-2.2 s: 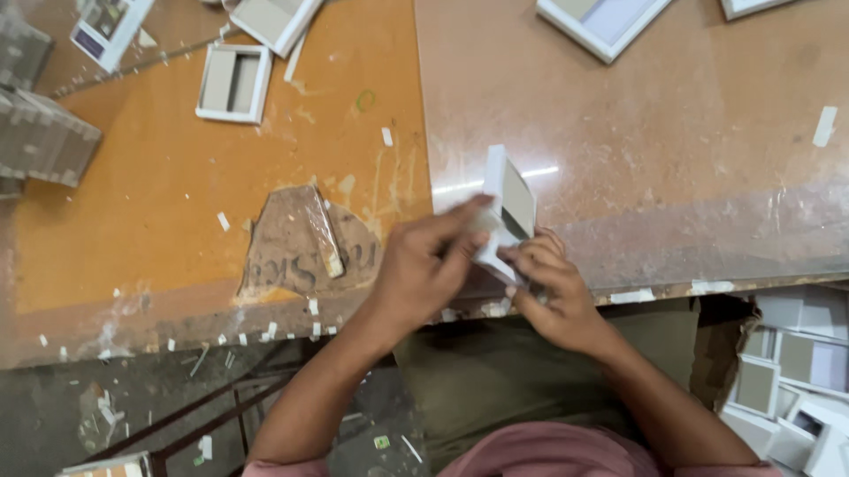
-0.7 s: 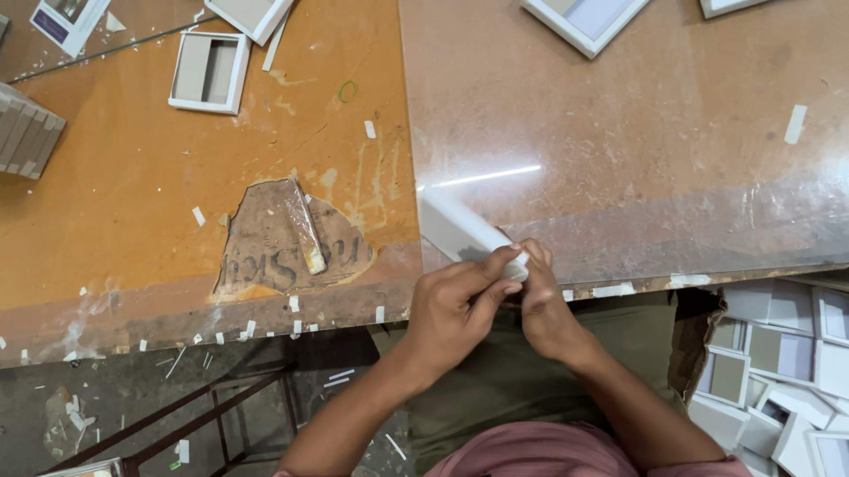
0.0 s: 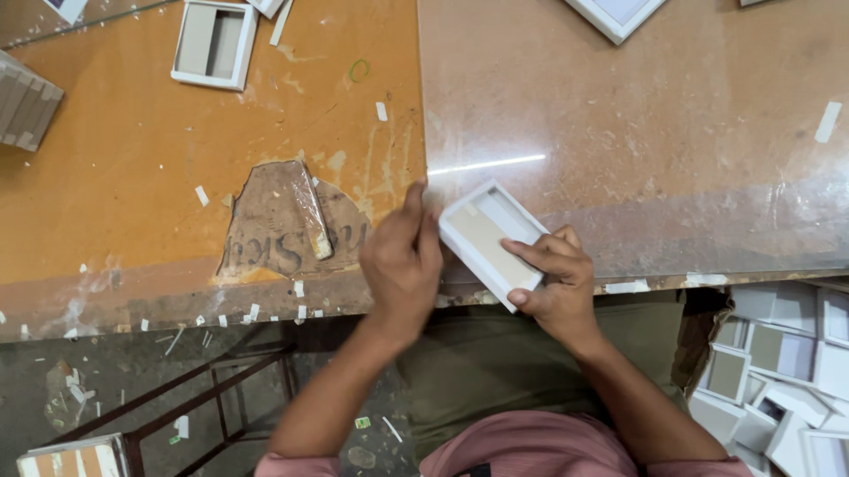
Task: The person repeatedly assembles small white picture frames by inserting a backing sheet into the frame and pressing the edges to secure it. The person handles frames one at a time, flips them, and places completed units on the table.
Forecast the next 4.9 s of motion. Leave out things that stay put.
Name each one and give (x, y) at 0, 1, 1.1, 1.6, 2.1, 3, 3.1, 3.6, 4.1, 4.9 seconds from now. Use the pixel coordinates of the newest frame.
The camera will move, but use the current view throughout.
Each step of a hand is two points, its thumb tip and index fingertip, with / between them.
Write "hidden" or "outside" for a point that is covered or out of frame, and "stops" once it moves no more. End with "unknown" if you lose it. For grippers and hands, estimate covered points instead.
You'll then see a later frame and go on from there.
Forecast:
flat burnishing stick: (427, 205) (457, 314) (455, 315) (431, 186) (424, 286) (497, 224) (488, 228) (467, 289) (418, 266) (482, 183)
small white picture frame: (496, 244) (515, 225) (515, 225) (521, 239) (520, 235) (502, 250) (504, 251) (497, 238) (494, 238) (576, 216)
left hand: (433, 212)/(422, 185) (481, 290)/(491, 261) (487, 306)/(497, 280) (469, 189)/(482, 175) (455, 293)/(475, 273) (536, 220)/(535, 198) (531, 223)/(540, 198) (511, 303)/(530, 287) (419, 278)/(420, 264) (521, 178)/(536, 153)
right hand: (503, 299)/(510, 243) (502, 306)/(512, 235) (502, 314)/(512, 237) (528, 297)/(539, 256) (523, 293)/(536, 257) (505, 302)/(565, 222) (506, 302)/(561, 231) (520, 297)/(535, 235) (449, 299)/(464, 223) (582, 270)/(663, 164)

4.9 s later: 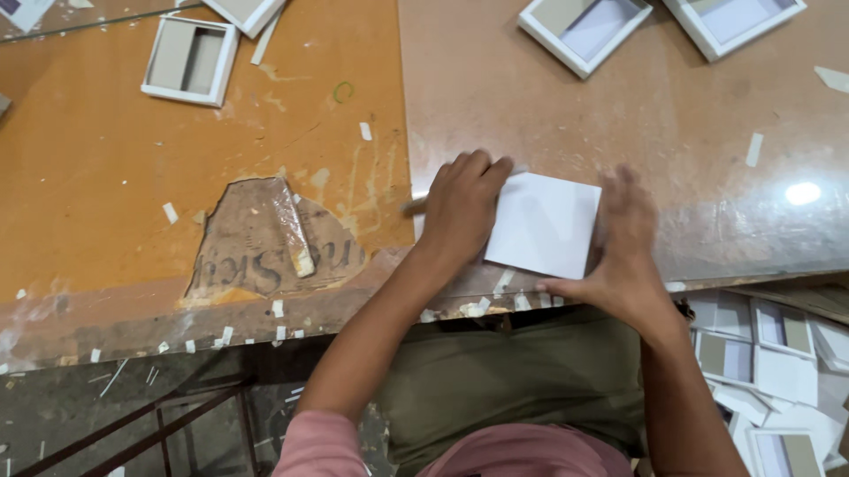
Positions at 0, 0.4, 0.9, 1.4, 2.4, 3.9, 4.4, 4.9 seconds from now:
flat burnishing stick: (458, 192) (466, 255) (493, 240) (519, 225) (434, 278) (441, 204) (429, 269) (464, 219)
small white picture frame: (544, 225) (536, 219) (535, 213) (540, 206) (790, 375) hidden hidden hidden
small white picture frame: (584, 21) (584, 21) (584, 21) (584, 21) (584, 21) (527, 241) (521, 248) (536, 258)
left hand: (495, 188)/(509, 165) (521, 255)/(534, 227) (511, 181)/(513, 166) (570, 264)/(582, 255) (465, 278)/(479, 254) (465, 206)/(471, 189) (461, 286)/(486, 262) (491, 245)/(507, 229)
right hand: (550, 276)/(620, 178) (530, 271)/(589, 183) (535, 274)/(598, 178) (542, 278)/(591, 185) (784, 374)/outside (518, 283)/(527, 237) (525, 313)/(529, 248) (542, 322)/(531, 252)

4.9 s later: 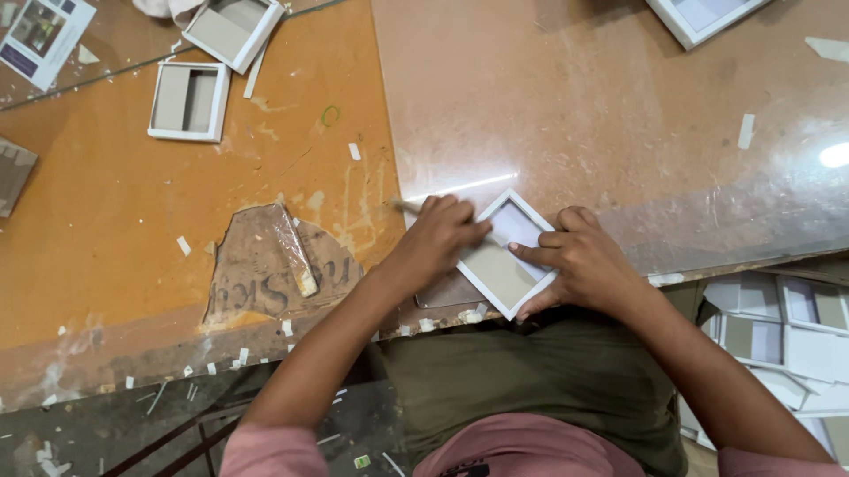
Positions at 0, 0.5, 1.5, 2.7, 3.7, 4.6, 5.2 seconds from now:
flat burnishing stick: (448, 221) (480, 193) (450, 215) (496, 263) (463, 282) (465, 276) (504, 289)
small white picture frame: (511, 254) (521, 244) (523, 225) (483, 237) (465, 267) (488, 314) (476, 266)
left hand: (476, 245)/(491, 229) (480, 212)/(493, 181) (435, 241)/(439, 207) (475, 285)/(492, 234) (487, 299)/(480, 263) (482, 292)/(473, 258) (492, 299)/(501, 262)
right hand: (529, 318)/(516, 250) (529, 307)/(533, 252) (536, 253)/(528, 244) (491, 294)/(485, 273) (483, 344)/(469, 265) (547, 385)/(479, 305) (490, 305)/(483, 275)

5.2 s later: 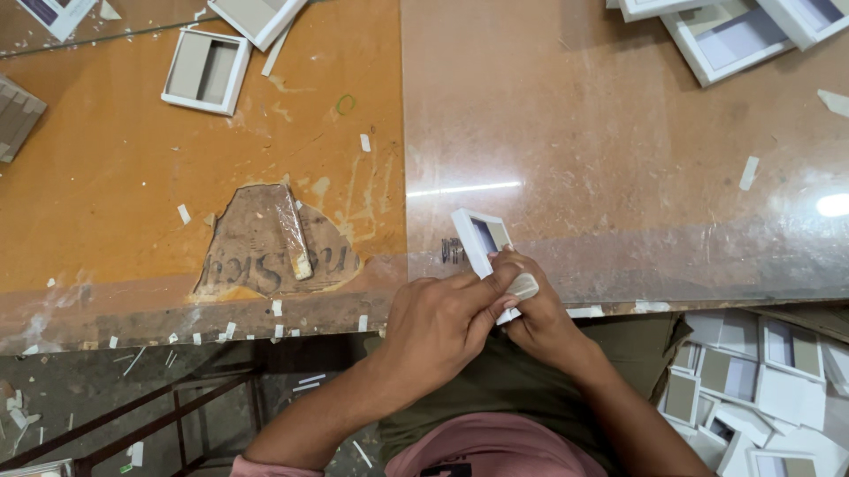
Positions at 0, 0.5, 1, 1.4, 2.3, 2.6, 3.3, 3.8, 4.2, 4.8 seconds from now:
flat burnishing stick: (515, 288) (463, 193) (472, 305) (495, 220) (460, 226) (410, 218) (421, 295) (415, 218) (404, 266) (363, 256)
small white picture frame: (487, 262) (522, 243) (519, 238) (503, 240) (501, 217) (505, 224) (510, 228) (507, 228) (507, 238) (503, 228)
left hand: (501, 297)/(513, 260) (452, 207)/(468, 182) (504, 295)/(521, 273) (528, 210)/(534, 187) (455, 228)/(458, 226) (408, 220)/(413, 206) (437, 294)/(449, 275) (446, 213)/(448, 195) (435, 271)/(450, 257) (396, 248)/(392, 224)
right hand: (495, 301)/(491, 270) (517, 279)/(586, 200) (512, 291)/(565, 188) (519, 293)/(565, 182) (531, 257)/(546, 211) (519, 284)/(505, 250) (504, 285)/(513, 253) (507, 285)/(504, 263) (501, 292)/(507, 258) (497, 294)/(524, 230)

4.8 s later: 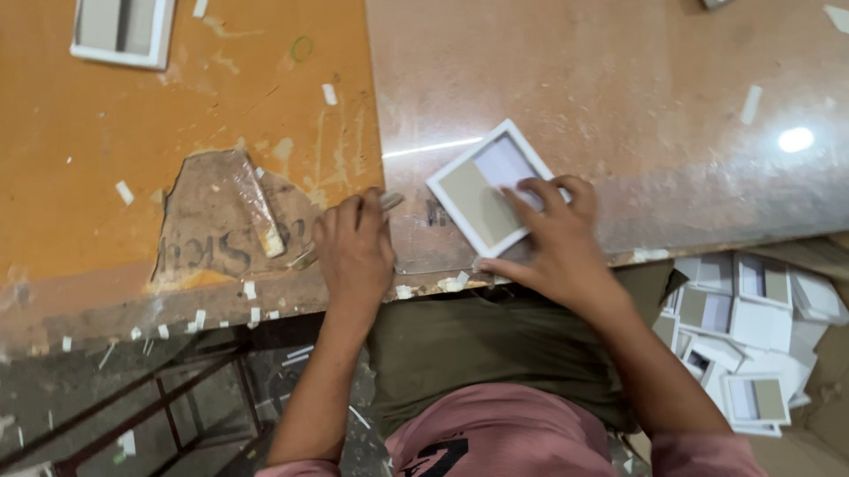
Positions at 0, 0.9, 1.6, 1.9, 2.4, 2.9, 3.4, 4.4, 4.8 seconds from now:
flat burnishing stick: (348, 231) (345, 239) (432, 167) (482, 220) (522, 176) (496, 132) (557, 233) (550, 191) (430, 120)
small white picture frame: (495, 188) hidden (808, 341) stops
small white picture frame: hidden outside (538, 178) (607, 150) (595, 192) (575, 209) (615, 185) (554, 200) (533, 211)
small white picture frame: hidden outside (513, 143) (498, 163) (487, 100) (490, 103) (479, 96) stops
left hand: (383, 219)/(376, 194) (372, 230)/(363, 211) (423, 192)/(431, 158) (484, 236)/(477, 198) (488, 186)/(511, 128) (492, 152)/(523, 99) (543, 248)/(567, 193) (548, 222)/(547, 161) (473, 156)/(472, 116)
right hand: (492, 259)/(516, 190) outside (493, 260)/(499, 224) (540, 246)/(552, 208) (595, 253)/(574, 215) (578, 265)/(562, 234) (569, 262)/(570, 228) (529, 243)/(533, 220) (524, 245)/(527, 212)

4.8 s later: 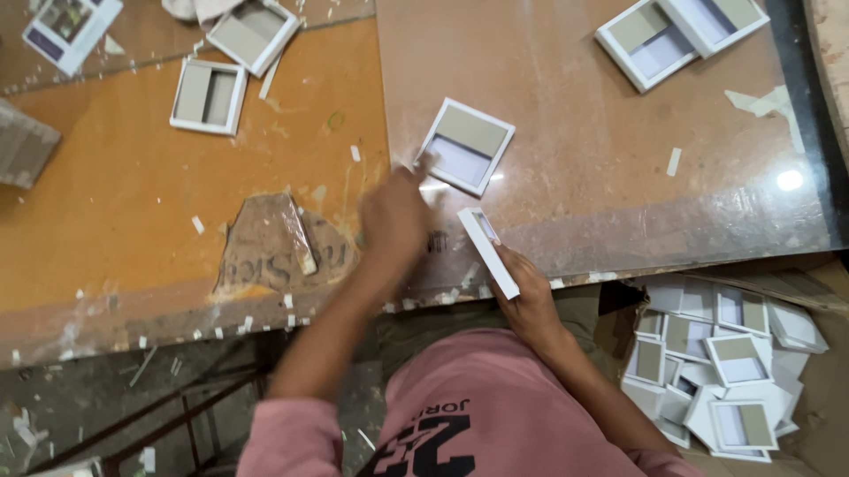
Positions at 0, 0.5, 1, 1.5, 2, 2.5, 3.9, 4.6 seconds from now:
flat burnishing stick: (414, 179) (519, 299) (430, 227) (443, 266) (453, 284) (463, 302) (434, 295) (415, 300)
small white picture frame: (488, 252) (488, 253) (447, 248) (425, 240) (446, 259) (436, 260) (451, 241) (439, 261)
left hand: (448, 207)/(447, 176) (521, 310)/(514, 279) (428, 225)/(426, 222) (459, 269)/(442, 240) (415, 248)/(411, 234) (482, 307)/(462, 265) (447, 294)/(457, 274) (439, 318)/(456, 304)
right hand: (496, 281)/(497, 253) (500, 323)/(503, 286) (466, 269)/(458, 239) (456, 303)/(448, 260) (457, 284)/(445, 264) (462, 330)/(446, 256) (453, 298)/(496, 227) (459, 317)/(463, 243)

